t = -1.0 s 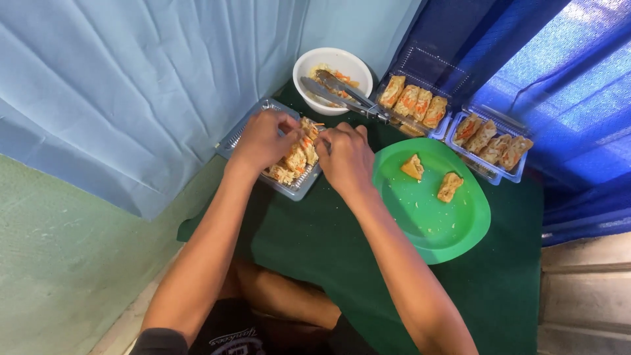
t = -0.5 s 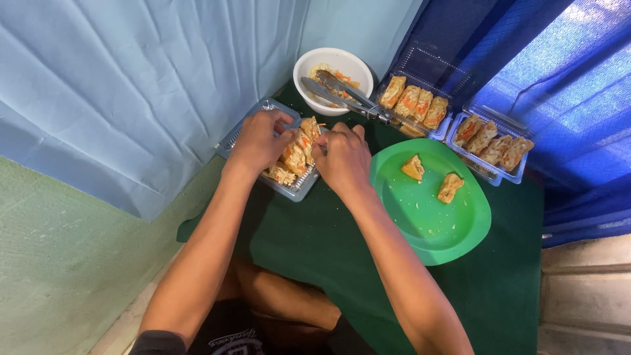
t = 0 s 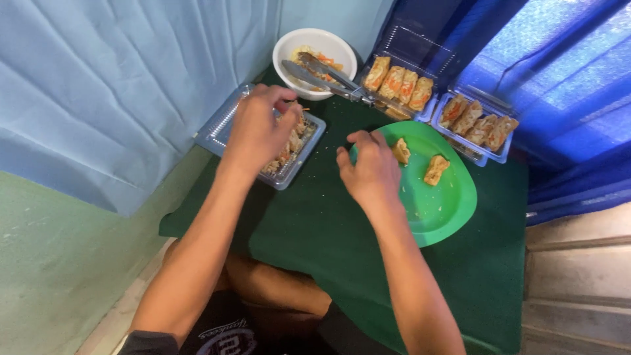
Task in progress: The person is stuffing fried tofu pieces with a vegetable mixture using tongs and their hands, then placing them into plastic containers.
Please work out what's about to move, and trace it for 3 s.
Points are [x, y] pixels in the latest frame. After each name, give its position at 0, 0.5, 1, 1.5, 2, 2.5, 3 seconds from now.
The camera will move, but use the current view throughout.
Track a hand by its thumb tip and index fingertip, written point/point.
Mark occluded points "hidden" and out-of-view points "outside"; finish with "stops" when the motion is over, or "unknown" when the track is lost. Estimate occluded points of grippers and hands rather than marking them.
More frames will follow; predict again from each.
small fried tofu piece: [400, 151] [400, 151] [392, 141] [387, 135] [391, 135] [388, 131] [390, 129]
left hand: [297, 107]/[294, 97] [403, 143]/[401, 131] [390, 133]/[389, 130] [382, 133]/[390, 120] [386, 136]/[393, 122] [381, 134]/[389, 121] [386, 141]/[393, 119]
right hand: [342, 153]/[349, 145] [448, 153]/[445, 145] [424, 143]/[423, 133] [400, 139]/[399, 132] [396, 143]/[395, 123] [391, 135]/[391, 122] [394, 132]/[396, 121]

